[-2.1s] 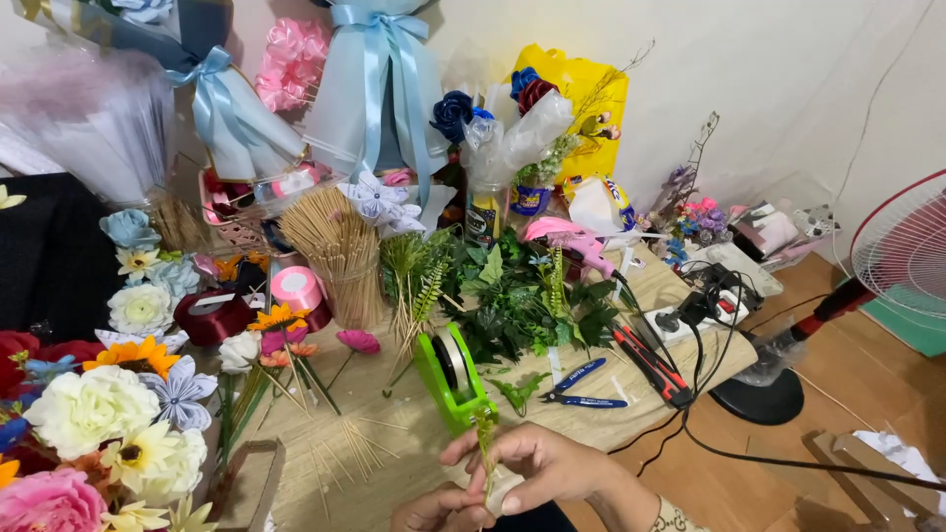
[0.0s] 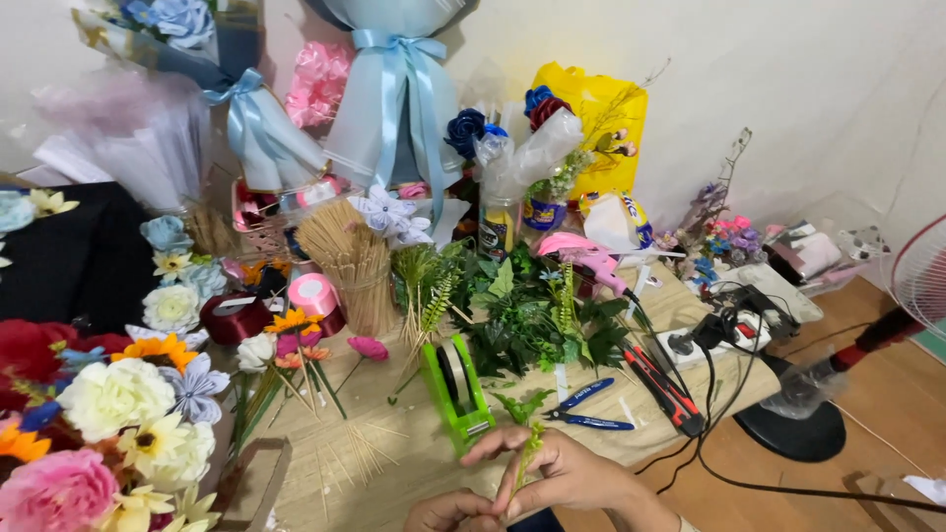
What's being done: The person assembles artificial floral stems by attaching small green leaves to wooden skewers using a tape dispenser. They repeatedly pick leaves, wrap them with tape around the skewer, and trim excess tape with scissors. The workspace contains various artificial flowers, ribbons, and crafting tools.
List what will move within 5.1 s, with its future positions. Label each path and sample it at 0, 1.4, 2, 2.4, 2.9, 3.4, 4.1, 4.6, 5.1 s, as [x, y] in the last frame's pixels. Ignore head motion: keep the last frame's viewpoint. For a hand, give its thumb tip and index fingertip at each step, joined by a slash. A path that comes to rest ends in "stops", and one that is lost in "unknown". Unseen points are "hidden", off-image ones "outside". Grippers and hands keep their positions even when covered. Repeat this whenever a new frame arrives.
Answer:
green leaf sprig on wooden skewer: [525, 461] [465, 441] [445, 439] [392, 414] [386, 430] [391, 425] [398, 447] [415, 434] [409, 435]
right hand: [506, 507]/[495, 501] [428, 475]/[440, 469] [419, 477]/[447, 468] [429, 469]/[419, 453] [433, 472]/[432, 473] [432, 471]/[435, 471] [440, 481]/[444, 481] [443, 492]/[443, 485] [439, 494]/[439, 486]

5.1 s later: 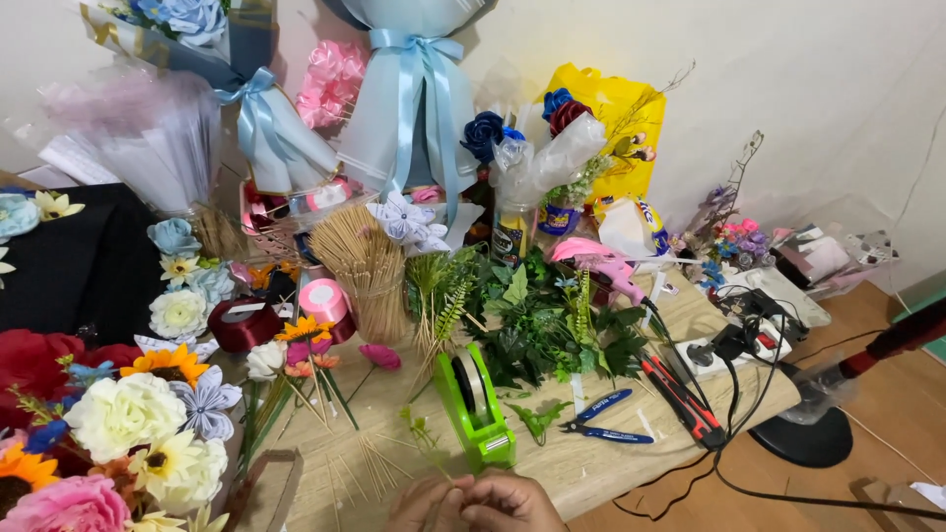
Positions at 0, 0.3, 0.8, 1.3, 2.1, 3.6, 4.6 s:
green leaf sprig on wooden skewer: [430, 449] [444, 453] [433, 473] [411, 471] [380, 475] [444, 482] [461, 445]
left hand: [459, 491]/[472, 486] [464, 493]/[473, 481] [463, 507]/[469, 489] [442, 490]/[451, 484] [428, 490]/[436, 483] [468, 488]/[468, 481] [481, 477]/[482, 474]
right hand: [462, 512]/[462, 504] [464, 508]/[472, 506] [462, 516]/[463, 507] [474, 510]/[472, 494] [501, 331]/[500, 314] [499, 420]/[508, 432] [511, 445]/[528, 454]

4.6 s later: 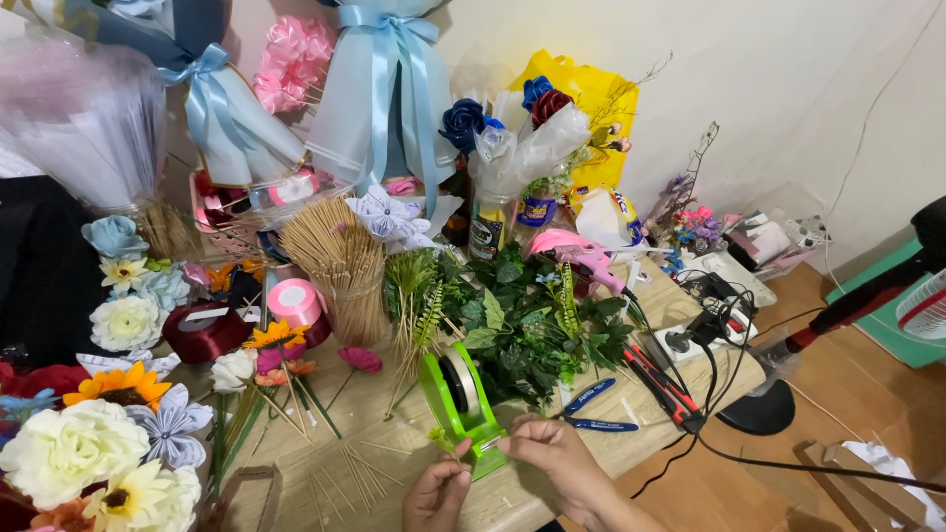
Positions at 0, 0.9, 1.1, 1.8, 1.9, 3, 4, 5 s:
green leaf sprig on wooden skewer: [446, 446] [443, 439] [423, 424] [445, 458] [449, 461] [473, 469] [475, 498] [407, 464]
left hand: [469, 477]/[469, 474] [463, 469]/[463, 467] [431, 463]/[430, 450] [448, 496]/[442, 481] [451, 499]/[446, 485] [464, 521]/[431, 514] [471, 527]/[464, 506] [438, 514]/[441, 508]
right hand: [500, 444]/[519, 452] [509, 454]/[518, 462] [526, 457]/[536, 464] [464, 498]/[477, 495] [462, 502]/[474, 499] outside [460, 525]/[465, 520] [453, 530]/[447, 528]

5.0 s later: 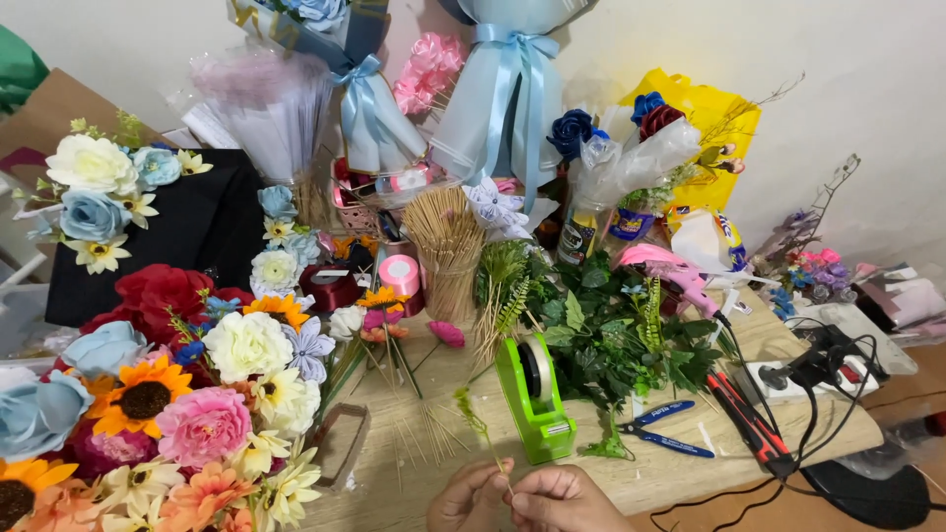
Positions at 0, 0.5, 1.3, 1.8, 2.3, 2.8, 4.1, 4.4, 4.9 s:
green leaf sprig on wooden skewer: [482, 430] [466, 428] [482, 419] [490, 424] [489, 432] [512, 448] [522, 449] [494, 368] hidden
left hand: [505, 480]/[507, 475] [503, 471]/[502, 464] [508, 479]/[507, 471] [514, 478]/[518, 472] [516, 477]/[524, 484] [519, 485]/[525, 475] [537, 488]/[536, 477] [496, 418]/[495, 406] [483, 330]/[486, 355]
right hand: [515, 501]/[509, 498] [506, 487]/[507, 489] [508, 491]/[507, 489] [515, 490]/[524, 493] [532, 501]/[525, 492] [516, 494]/[533, 499] [528, 492]/[550, 506] [569, 467]/[566, 462] [571, 464]/[570, 462]

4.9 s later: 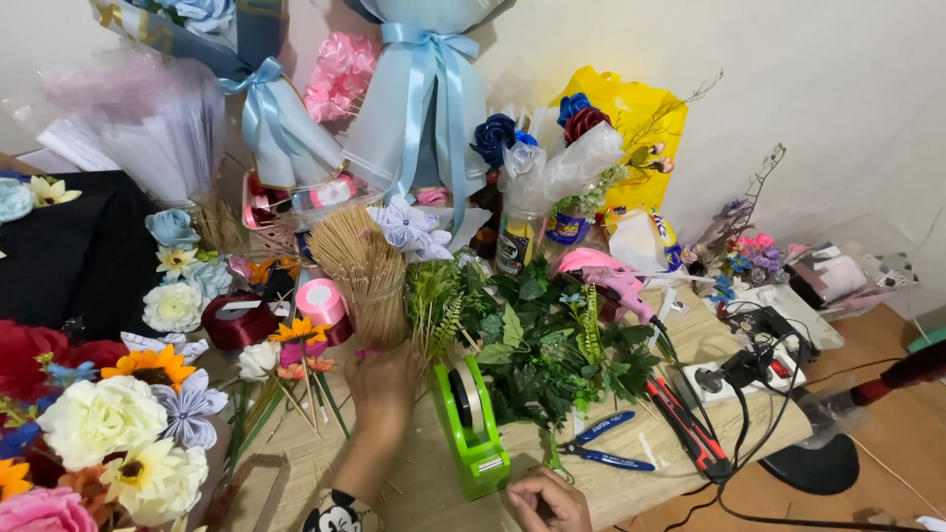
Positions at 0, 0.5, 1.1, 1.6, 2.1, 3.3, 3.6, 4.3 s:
green ivy leaf piece: [553, 458] [553, 458] [553, 458] [553, 458] [544, 463] [478, 476] [453, 480] [444, 468]
blue-handled cutters: [599, 443] [599, 443] [599, 443] [599, 443] [599, 443] [599, 445] [594, 451] [578, 488]
left hand: [409, 357]/[413, 385] [424, 382]/[412, 374] [424, 344]/[418, 346] [396, 400]/[385, 379] [360, 506]/[363, 494] [491, 499]/[473, 465] [475, 493]/[466, 479] [468, 481]/[477, 465]
right hand: [508, 495]/[507, 493] [509, 491]/[507, 499] [505, 493]/[506, 497] [542, 474]/[538, 473] [545, 454]/[556, 422] [592, 468]/[606, 417] [588, 471]/[596, 428] [587, 471]/[556, 471]

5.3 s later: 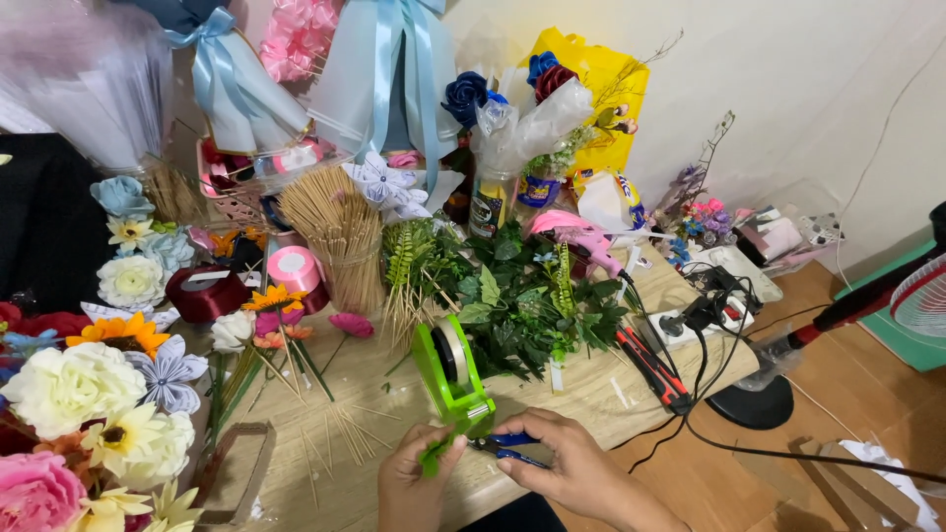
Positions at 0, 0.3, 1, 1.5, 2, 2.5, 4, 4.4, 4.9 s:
green ivy leaf piece: [440, 448] [443, 449] [447, 451] [456, 452] [441, 426] [438, 429] [540, 409] [441, 450] [466, 451]
blue-handled cutters: [504, 446] [508, 449] [516, 455] [521, 456] [513, 458] [508, 456] [605, 385] [579, 377] [585, 387]
left hand: [463, 441]/[463, 426] [464, 447]/[459, 427] [469, 446]/[472, 434] [473, 452]/[475, 432] [460, 437]/[463, 427] [458, 434]/[453, 420] [556, 422]/[562, 426] [460, 460]/[464, 450] [471, 486]/[465, 461]
right hand: [502, 461]/[491, 437] [502, 462]/[492, 443] [511, 466]/[501, 456] [512, 471]/[509, 451] [505, 469]/[504, 457] [497, 468]/[491, 450] [592, 394]/[603, 374] [575, 389]/[579, 360] [501, 441]/[495, 405]

